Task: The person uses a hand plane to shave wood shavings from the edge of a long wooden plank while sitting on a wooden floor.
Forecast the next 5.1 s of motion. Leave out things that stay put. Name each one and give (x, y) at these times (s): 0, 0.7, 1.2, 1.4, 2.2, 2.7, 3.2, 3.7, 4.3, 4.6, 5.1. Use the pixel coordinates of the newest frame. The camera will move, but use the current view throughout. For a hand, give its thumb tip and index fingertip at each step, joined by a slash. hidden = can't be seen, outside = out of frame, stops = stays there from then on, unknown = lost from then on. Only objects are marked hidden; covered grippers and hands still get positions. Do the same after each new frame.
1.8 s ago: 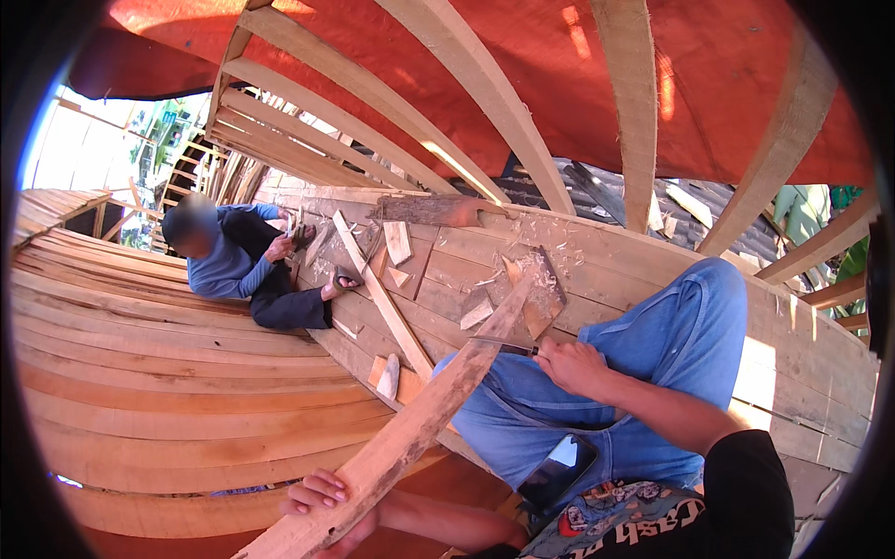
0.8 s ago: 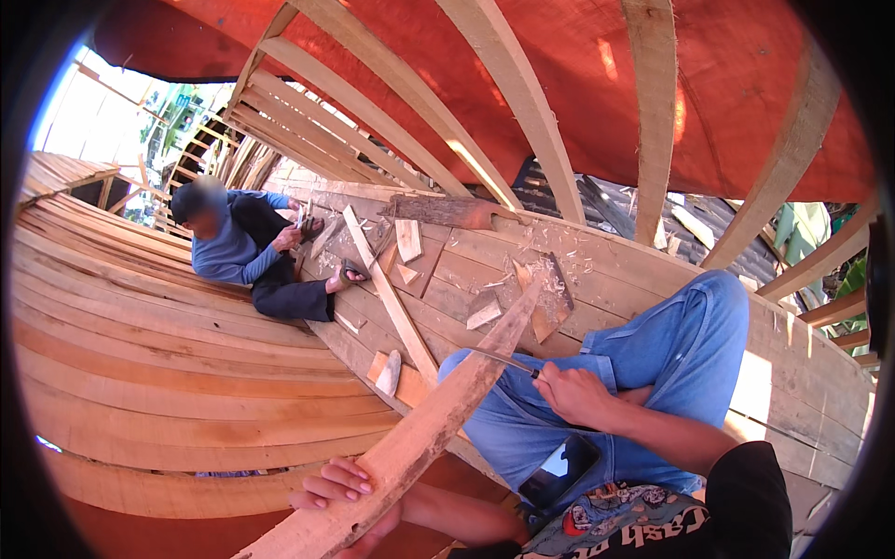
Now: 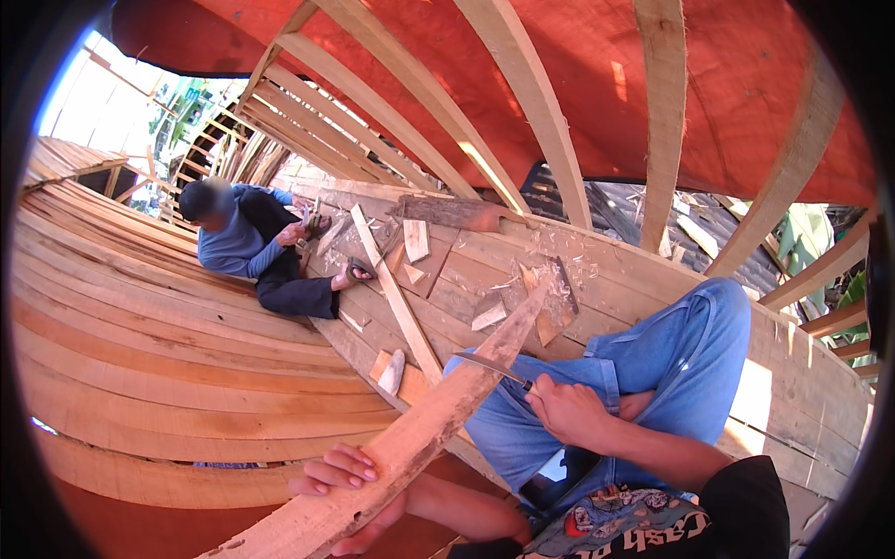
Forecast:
metal-bladed knife: (503, 372) (515, 352) (518, 348) (511, 355) (524, 343) (525, 337) (540, 330) (524, 341) (529, 336) (525, 340) (530, 345)
right hand: (534, 395)/(551, 392) (539, 381)/(556, 377) (542, 373)/(558, 367) (542, 369)/(559, 363) (549, 359)/(563, 354) (546, 361)/(562, 355) (554, 358)/(569, 354) (543, 366)/(559, 358) (547, 362)/(562, 354) stops

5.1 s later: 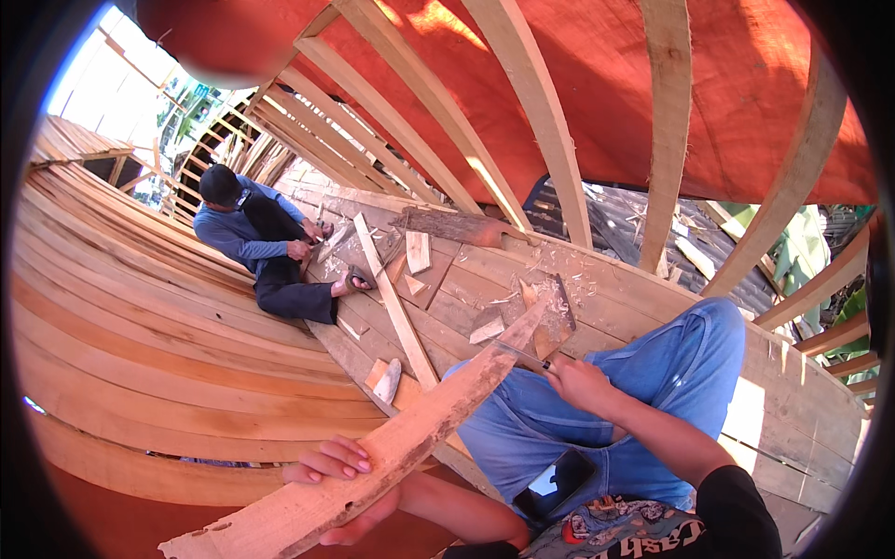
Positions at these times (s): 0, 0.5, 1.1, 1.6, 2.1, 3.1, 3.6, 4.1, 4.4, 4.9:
metal-bladed knife: (529, 359) (520, 365) (529, 352) (531, 354) (526, 356) (527, 359) (533, 351) (543, 338) stops
left hand: (327, 546)/(318, 480) (321, 543)/(315, 480) (327, 544)/(316, 479) (333, 552)/(320, 485) (331, 547)/(318, 481) outside/(330, 489) (334, 550)/(324, 482) (333, 550)/(319, 480) (332, 549)/(318, 479) (339, 552)/(326, 480)
right hand: (549, 378)/(562, 372) (543, 382)/(558, 376) (546, 381)/(558, 371) (547, 380)/(559, 371) (547, 379)/(559, 370) (554, 377)/(564, 368) (557, 373)/(566, 364) (558, 364)/(564, 354) stops

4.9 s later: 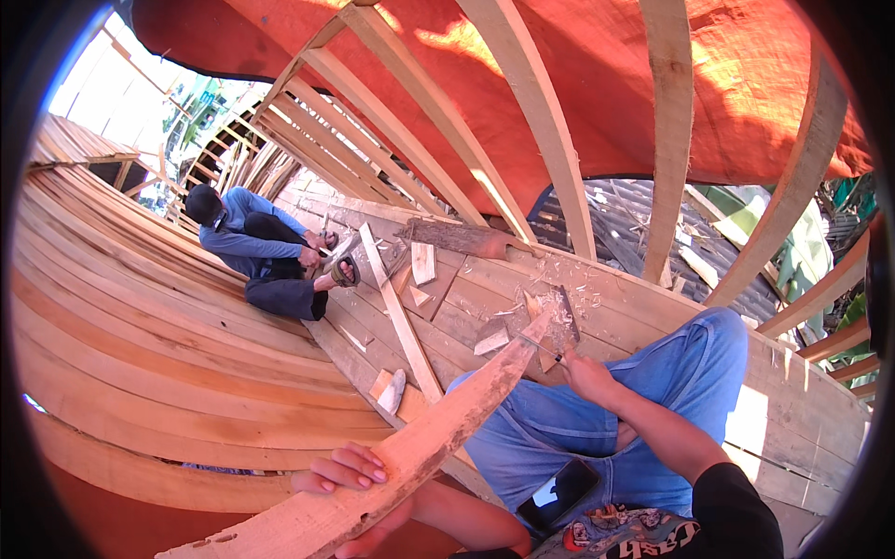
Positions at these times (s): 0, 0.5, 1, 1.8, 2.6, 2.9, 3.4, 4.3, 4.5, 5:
long tapered wooden plank: (436, 430) (435, 433) (427, 444) (431, 444) (424, 432) (406, 413) (397, 394) (411, 390) (423, 397) (437, 406)
metal-bladed knife: (544, 349) (534, 353) (532, 357) (542, 360) (535, 352) (530, 342) (523, 341) stops
left hand: outside/(331, 491) (336, 558)/(326, 490) outside/(333, 498) outside/(333, 498) (309, 542)/(305, 477) (272, 501)/(282, 450) (241, 450)/(270, 429) (264, 452)/(254, 437) (282, 469)/(277, 438) (299, 501)/(296, 472)
right hand: (563, 375)/(568, 364) (559, 377)/(565, 365) (568, 374)/(574, 364) (562, 377)/(571, 368) (558, 367)/(568, 369) (548, 362)/(558, 365) (545, 360)/(553, 366) (543, 348)/(548, 359) (538, 352)/(543, 363) (537, 354)/(543, 364)

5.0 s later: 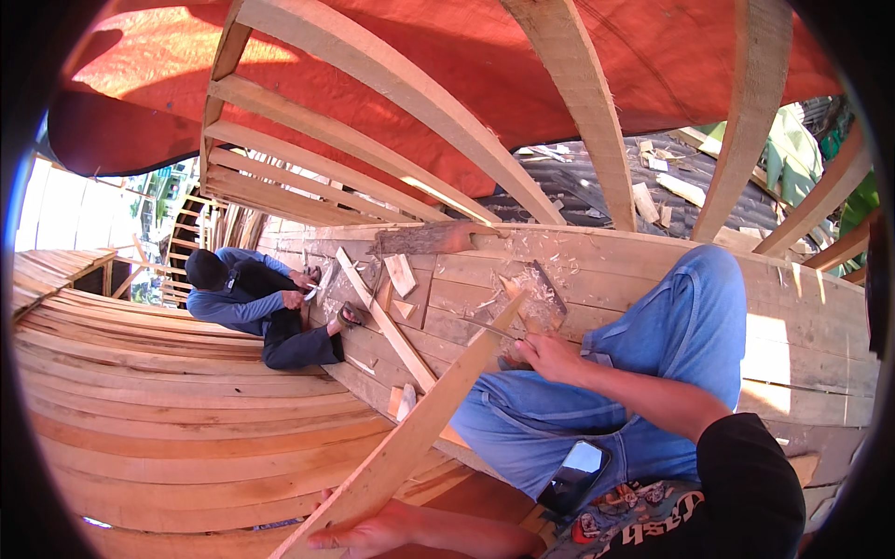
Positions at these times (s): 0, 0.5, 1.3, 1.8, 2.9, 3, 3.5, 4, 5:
long tapered wooden plank: (411, 435) (418, 435) (423, 435) (425, 438) (425, 440) (425, 441) (423, 442) (420, 443) (432, 427)
metal-bladed knife: (498, 331) (517, 315) (517, 313) (522, 312) (525, 310) (511, 317) (508, 316) (512, 313) (528, 306)
left hand: (309, 543)/(306, 519) (318, 548)/(309, 523) (319, 548)/(299, 529) (337, 519)/(312, 533) (327, 552)/(292, 533) (327, 554)/(293, 537) (328, 556)/(292, 535) outside/(311, 530) (316, 548)/(286, 527)
right hand: (518, 343)/(530, 350) (531, 329)/(541, 337) (533, 324)/(545, 334) (534, 323)/(547, 333) (536, 321)/(547, 329) (527, 326)/(538, 332) (526, 324)/(540, 334) (526, 325)/(541, 333) (535, 319)/(547, 330)

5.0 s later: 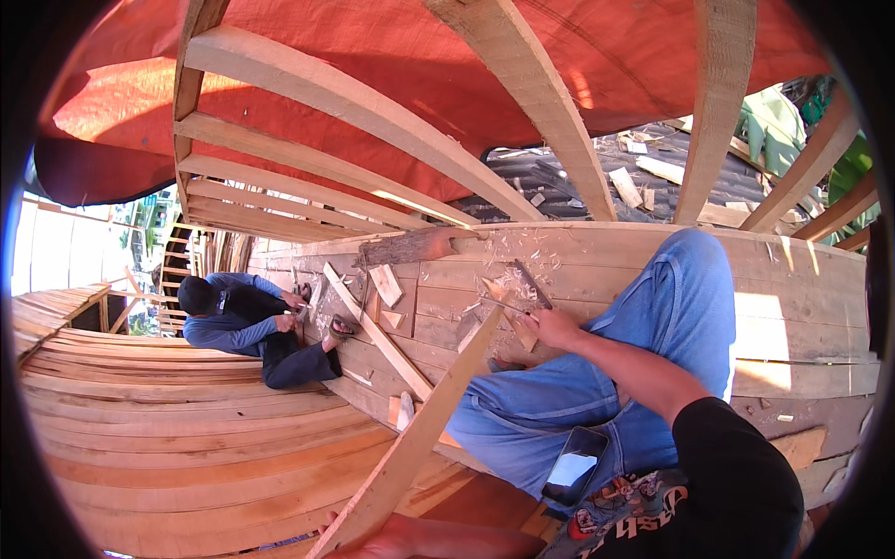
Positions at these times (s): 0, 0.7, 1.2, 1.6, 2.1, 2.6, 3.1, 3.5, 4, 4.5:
metal-bladed knife: (512, 307) (495, 318) (492, 320) (514, 306) (516, 302) (523, 299) (487, 328) (503, 316) (511, 308) (510, 306)
left hand: outside/(291, 544) outside/(308, 554) outside/(301, 547) outside/(309, 550) outside/(311, 544) outside/(309, 538) outside/(318, 537) stops
right hand: (519, 320)/(533, 329) (514, 324)/(526, 328) (509, 327)/(523, 331) (525, 316)/(538, 323) (525, 315)/(538, 320) (529, 315)/(541, 319) (510, 337)/(523, 341) (517, 326)/(533, 333) (523, 318)/(536, 325) (522, 317)/(535, 323)

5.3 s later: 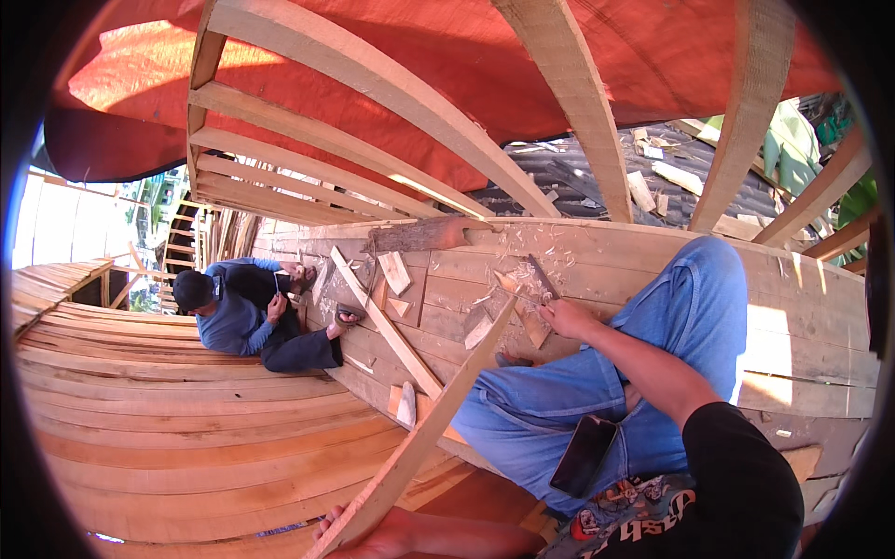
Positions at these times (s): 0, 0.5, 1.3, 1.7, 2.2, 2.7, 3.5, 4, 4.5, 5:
metal-bladed knife: (524, 299) (524, 298) (531, 294) (509, 305) (511, 319) (520, 314) (525, 305) stops
left hand: outside/(309, 525) outside/(309, 524) outside/(312, 527) outside/(324, 539) (328, 556)/(324, 529) outside/(332, 537) outside/(330, 529) (334, 552)/(334, 532) (327, 541)/(334, 534) (336, 534)/(334, 529)
right hand: (536, 308)/(549, 316) (538, 305)/(549, 315) (539, 306)/(552, 314) (529, 313)/(543, 322) (533, 327)/(549, 333) (536, 320)/(552, 327) (541, 313)/(556, 321) (542, 311)/(556, 317) stops

